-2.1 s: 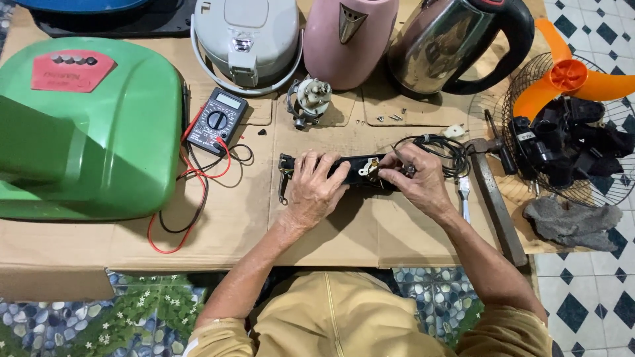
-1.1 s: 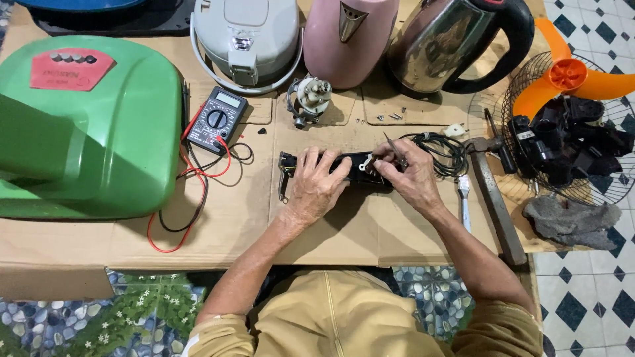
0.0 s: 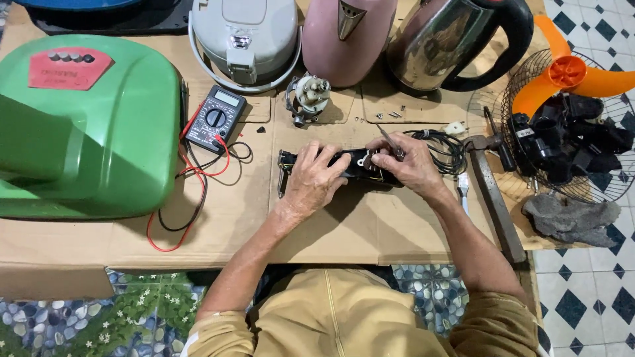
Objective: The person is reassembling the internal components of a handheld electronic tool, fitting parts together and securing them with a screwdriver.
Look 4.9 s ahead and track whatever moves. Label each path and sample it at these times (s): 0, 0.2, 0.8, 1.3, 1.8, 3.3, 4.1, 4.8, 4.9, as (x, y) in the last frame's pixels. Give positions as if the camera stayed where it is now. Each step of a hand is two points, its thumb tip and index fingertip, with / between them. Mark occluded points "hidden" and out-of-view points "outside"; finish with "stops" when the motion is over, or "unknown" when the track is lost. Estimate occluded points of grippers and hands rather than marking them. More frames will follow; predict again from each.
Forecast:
slim tester screwdriver: (391, 143) (392, 142) (391, 143) (389, 160) (388, 160) (397, 158) (418, 156) (419, 150) (407, 152)
left hand: (344, 180)/(348, 157) (346, 181)/(348, 155) (362, 163)/(362, 160) (359, 161)/(360, 162) (358, 161)/(359, 158) (366, 160)/(369, 153) (363, 152)/(370, 145) (363, 145)/(362, 144) (363, 145)/(362, 143)
right hand: (373, 161)/(370, 148) (372, 160)/(371, 147) (368, 159)/(370, 148) (371, 166)/(375, 150) (369, 171)/(374, 148) (374, 172)/(378, 140) (394, 160)/(394, 143) (399, 150)/(396, 141) (390, 147)/(389, 140)

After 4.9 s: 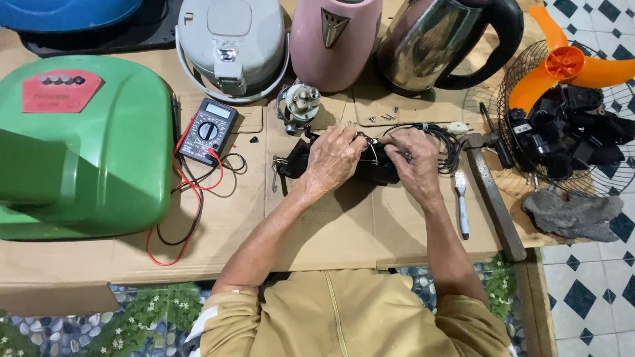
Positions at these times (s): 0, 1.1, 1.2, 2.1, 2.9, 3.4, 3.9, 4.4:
black opened hair clipper body: (341, 161) (339, 171) (338, 172) (337, 175) stops
slim tester screwdriver: (402, 152) (410, 165) (407, 167) (398, 171) (385, 168) (391, 168) stops
left hand: (358, 147)/(357, 145) (367, 170)/(364, 165) (366, 171)/(364, 166) (365, 174)/(362, 171) (362, 184)/(361, 178) stops
right hand: (384, 147)/(383, 140) (395, 163)/(391, 154) (389, 168)/(387, 158) (378, 172)/(375, 166) (371, 177)/(373, 174) stops

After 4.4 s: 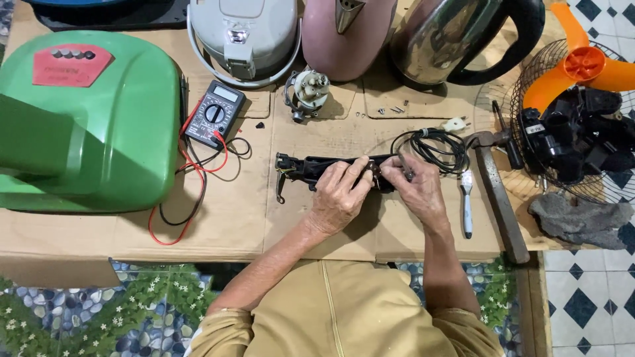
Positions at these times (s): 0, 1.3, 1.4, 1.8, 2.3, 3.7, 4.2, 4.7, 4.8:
slim tester screwdriver: (405, 166) (400, 167) (400, 167) (439, 151) (411, 170) (446, 119) (427, 112) stops
right hand: (381, 170)/(381, 169) (377, 173)/(379, 171) (376, 173)/(379, 171) (428, 166)/(423, 155) (399, 177)/(401, 161) (442, 127)/(445, 119) (429, 120)/(432, 115) (434, 122)/(432, 113) (435, 121)/(435, 110)

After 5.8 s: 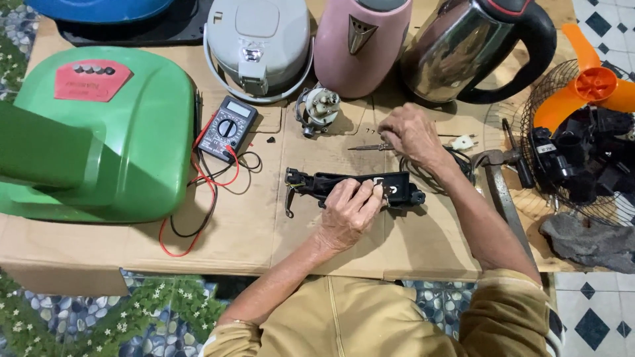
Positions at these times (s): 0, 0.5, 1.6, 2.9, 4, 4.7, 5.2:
right hand: (383, 135)/(384, 129) (374, 133)/(379, 129) (400, 183)/(402, 182) (387, 188)/(390, 188) (422, 188)/(430, 187) (383, 133)/(382, 122) (368, 126)/(365, 113)

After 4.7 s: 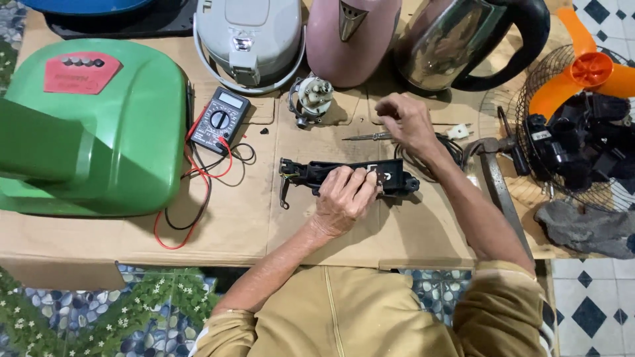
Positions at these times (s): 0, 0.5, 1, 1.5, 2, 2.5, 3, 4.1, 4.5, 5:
left hand: (377, 180)/(372, 172) (377, 180)/(372, 173) (378, 179)/(371, 171) (383, 177)/(377, 167) (372, 176)/(379, 163) (370, 176)/(379, 165) (371, 181)/(384, 161) (347, 188)/(325, 139) stops
right hand: (380, 122)/(378, 110) (365, 115)/(361, 103) (389, 118)/(386, 111) (385, 182)/(388, 165) (381, 179)/(387, 160) (375, 178)/(386, 150) (370, 178)/(377, 153) (374, 181)/(394, 163) (387, 178)/(392, 185) (380, 181)/(383, 177)

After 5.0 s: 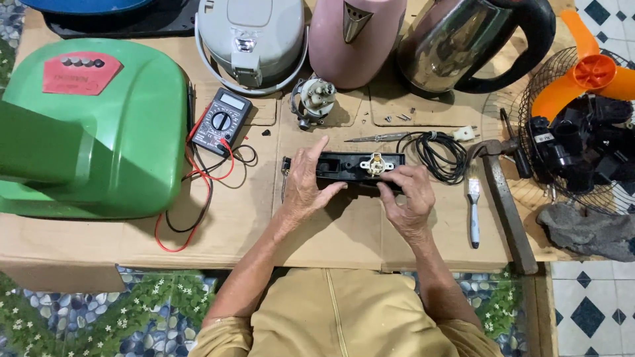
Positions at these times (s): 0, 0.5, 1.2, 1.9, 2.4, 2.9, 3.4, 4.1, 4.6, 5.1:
left hand: (347, 184)/(328, 137) (347, 186)/(327, 138) (348, 184)/(327, 138) (350, 183)/(328, 140) (360, 188)/(358, 168) (378, 186)/(374, 176) (375, 186)/(371, 179) (369, 179)/(363, 157) (359, 180)/(357, 166) (358, 181)/(361, 172)

